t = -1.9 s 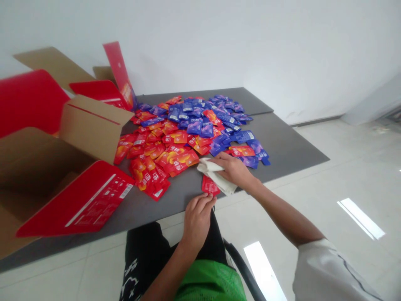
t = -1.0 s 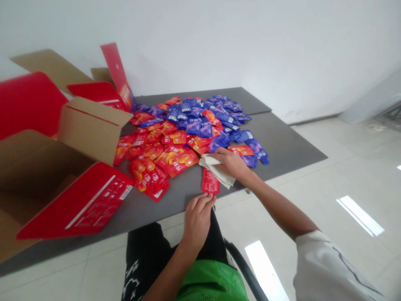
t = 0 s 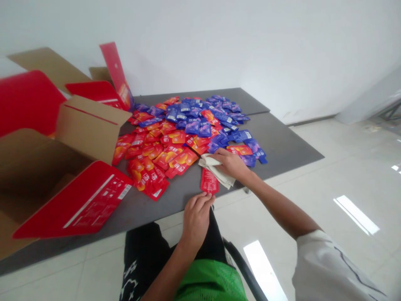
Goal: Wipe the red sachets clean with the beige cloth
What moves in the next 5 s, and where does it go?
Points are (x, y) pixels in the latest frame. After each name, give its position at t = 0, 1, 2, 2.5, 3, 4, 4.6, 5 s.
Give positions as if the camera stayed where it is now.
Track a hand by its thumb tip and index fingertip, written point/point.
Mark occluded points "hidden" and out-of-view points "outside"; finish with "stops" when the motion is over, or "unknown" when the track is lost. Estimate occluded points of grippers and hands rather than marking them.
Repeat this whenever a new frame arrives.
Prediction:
beige cloth: (216, 170) (216, 168) (241, 173) (242, 173) (242, 173) (207, 178) (210, 173) (207, 177)
red sachet: (210, 180) (209, 179) (211, 181) (204, 175) (208, 181) (196, 184) stops
left hand: (209, 203)/(216, 197) (210, 203)/(216, 198) (215, 199)/(216, 194) (193, 172)/(190, 173) (215, 188)/(214, 173) (199, 206)/(206, 198) stops
right hand: (214, 165)/(206, 159) (213, 164)/(207, 158) (242, 165)/(240, 161) (243, 164)/(241, 161) (244, 165)/(241, 161) (207, 176)/(199, 169) (209, 170)/(200, 163) (205, 173)/(197, 166)

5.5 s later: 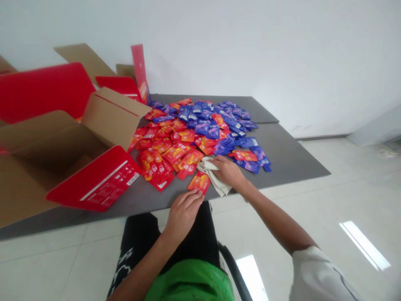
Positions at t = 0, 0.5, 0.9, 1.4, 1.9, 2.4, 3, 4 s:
beige cloth: (214, 175) (213, 175) (208, 182) (210, 178) (213, 174) (214, 174) (214, 173) (205, 184)
right hand: (212, 171)/(206, 164) (212, 171)/(206, 164) (207, 180)/(200, 171) (209, 176)/(203, 167) (211, 171)/(205, 164) (212, 169)/(206, 162) (212, 168)/(206, 161) (204, 182)/(198, 174)

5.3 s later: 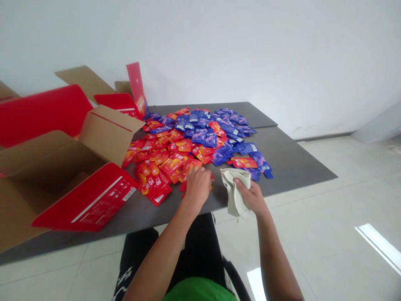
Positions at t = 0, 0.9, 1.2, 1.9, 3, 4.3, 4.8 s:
beige cloth: (235, 191) (240, 187) (238, 186) (222, 183) (212, 199) (215, 192) (213, 195)
red sachet: (198, 183) (215, 189) (216, 189) (214, 191) stops
left hand: (212, 178)/(210, 176) (217, 213)/(222, 206) (212, 212)/(218, 209) (208, 216)/(217, 213) stops
right hand: (235, 181)/(231, 178) (242, 178)/(237, 179) (238, 176)/(234, 175) (223, 183)/(213, 173) (216, 192)/(206, 183) (219, 186)/(210, 177) (218, 189)/(207, 180)

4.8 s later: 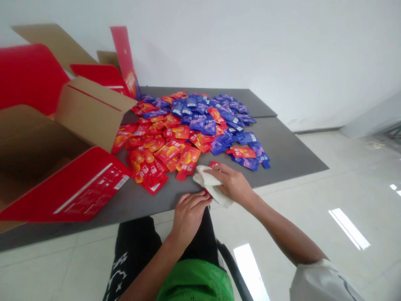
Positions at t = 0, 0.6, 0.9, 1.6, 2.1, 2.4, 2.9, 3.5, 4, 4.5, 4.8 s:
beige cloth: (212, 184) (209, 187) (220, 171) (210, 190) (235, 173) (250, 175) (249, 175) (249, 175) (248, 176) (247, 179) (246, 181)
red sachet: (211, 180) (213, 177) (212, 180) (212, 178) (214, 176) (219, 177) (204, 171) (141, 165) stops
left hand: (207, 202)/(214, 202) (207, 202)/(213, 202) (207, 202)/(214, 202) (207, 202)/(214, 202) (216, 201)/(216, 182) (222, 195)/(221, 178) (189, 178)/(192, 181) (142, 175)/(142, 173) (149, 174)/(152, 168) (195, 199)/(201, 197) (208, 189)/(205, 200)
right hand: (216, 178)/(206, 169) (211, 183)/(202, 175) (221, 167)/(213, 158) (214, 183)/(204, 174) (237, 165)/(233, 159) (250, 166)/(248, 166) (250, 166)/(249, 167) (248, 166)/(248, 167) (246, 168)/(247, 169) (246, 170)/(243, 171) (245, 172)/(242, 173)

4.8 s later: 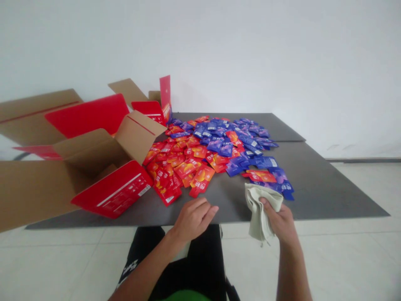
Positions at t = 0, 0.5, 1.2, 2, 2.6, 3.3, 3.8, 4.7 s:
beige cloth: (261, 210) (259, 212) (260, 214) (259, 212) (260, 213) (266, 216) (265, 217) (261, 203)
red sachet: (216, 162) (216, 162) (216, 162) (215, 159) (213, 168) (223, 213) (217, 202) (223, 202)
left hand: (216, 210)/(212, 221) (231, 175)/(231, 171) (228, 171)/(224, 161) (223, 170)/(217, 163) (219, 170)/(219, 168) (209, 206)/(209, 210) (217, 215)/(206, 200) (212, 225)/(221, 218)
right hand: (259, 199)/(257, 200) (258, 202)/(253, 199) (258, 202)/(252, 198) (257, 202)/(253, 200) (258, 202)/(254, 200) (262, 204)/(258, 203) (262, 204)/(259, 203) (260, 191)/(256, 191)

